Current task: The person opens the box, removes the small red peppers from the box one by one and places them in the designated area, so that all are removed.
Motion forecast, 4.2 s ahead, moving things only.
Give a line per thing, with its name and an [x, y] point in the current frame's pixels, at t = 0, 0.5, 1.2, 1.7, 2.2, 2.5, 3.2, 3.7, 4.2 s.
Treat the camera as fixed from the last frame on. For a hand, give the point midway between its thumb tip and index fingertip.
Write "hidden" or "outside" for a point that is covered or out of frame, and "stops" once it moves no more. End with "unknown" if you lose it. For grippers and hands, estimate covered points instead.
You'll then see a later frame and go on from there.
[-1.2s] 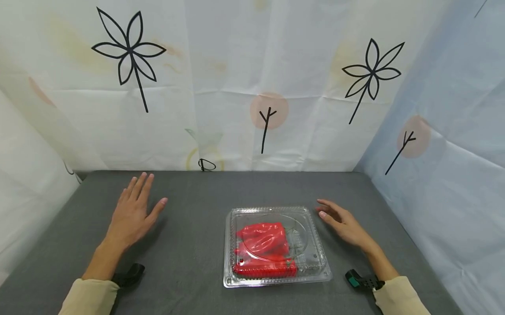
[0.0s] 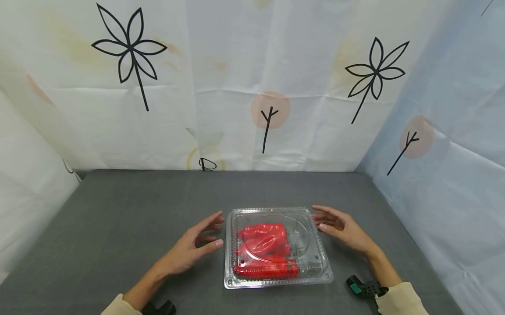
clear plastic clamshell box: [275, 248] [275, 248] [267, 236] stops
left hand: [221, 228] [227, 236] [219, 227] [218, 224] [217, 225] [218, 224] [218, 226] [219, 232] [222, 241]
right hand: [318, 218] [316, 222] [307, 216] [307, 218] [306, 219] [305, 220] [302, 223] stops

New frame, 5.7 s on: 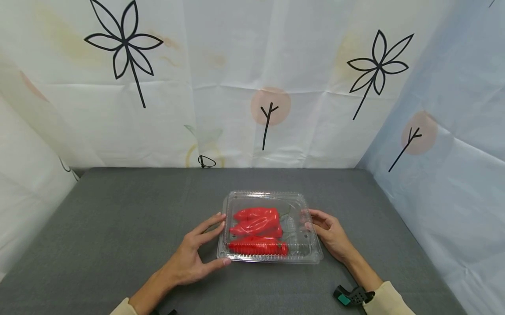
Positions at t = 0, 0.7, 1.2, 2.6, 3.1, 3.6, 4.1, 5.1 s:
left hand: [226, 243] [223, 239] [221, 235] [214, 228] [214, 229] [214, 228] [210, 216] [221, 161]
right hand: [305, 221] [307, 219] [305, 221] [301, 227] [301, 228] [301, 227] [301, 227] [307, 231]

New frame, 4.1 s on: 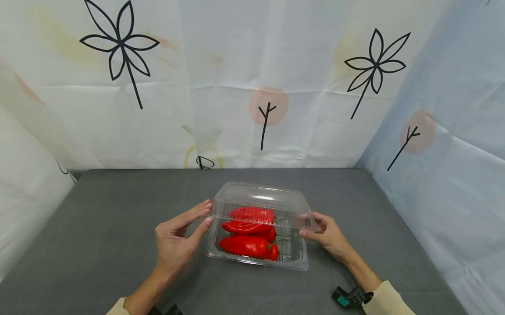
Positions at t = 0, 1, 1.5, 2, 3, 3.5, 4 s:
left hand: [208, 217] [219, 161] [221, 149] [222, 156] [219, 178] [216, 181] [208, 179]

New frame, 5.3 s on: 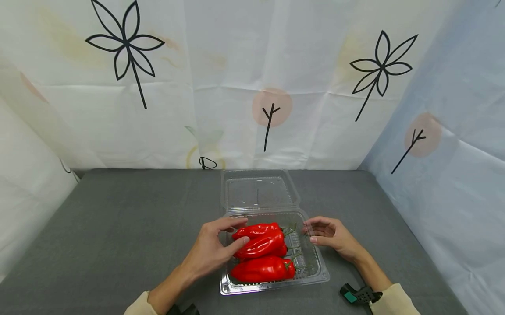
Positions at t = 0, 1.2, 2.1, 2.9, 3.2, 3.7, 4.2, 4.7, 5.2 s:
small red pepper: [260, 245] [260, 245] [258, 238] [171, 185] [147, 186] [130, 193] stops
left hand: [247, 233] [255, 252] [252, 241] [163, 189] [138, 188] [120, 196] [121, 198] stops

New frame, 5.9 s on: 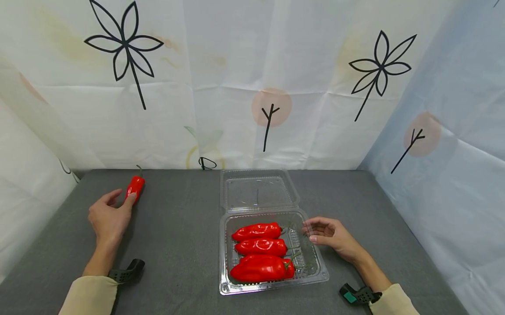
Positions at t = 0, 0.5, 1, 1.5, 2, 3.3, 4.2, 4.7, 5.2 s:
left hand: [121, 193] [154, 188] [191, 198] [221, 215] [249, 248] [265, 276] stops

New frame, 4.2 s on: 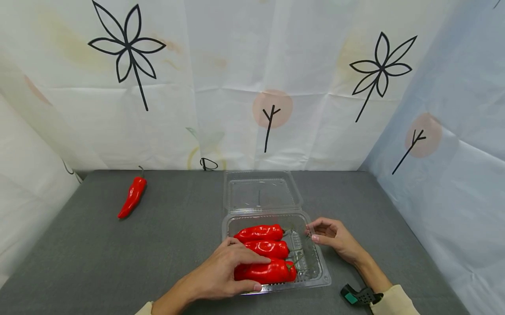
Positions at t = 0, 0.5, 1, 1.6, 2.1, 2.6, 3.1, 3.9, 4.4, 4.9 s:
small red pepper: [263, 272] [263, 272] [263, 273] [263, 274] [262, 266] [260, 262] [255, 240] [179, 192] [158, 199] [156, 200]
left hand: [265, 277] [266, 276] [265, 276] [264, 277] [260, 266] [258, 262] [249, 240] [171, 190] [151, 197] [150, 200]

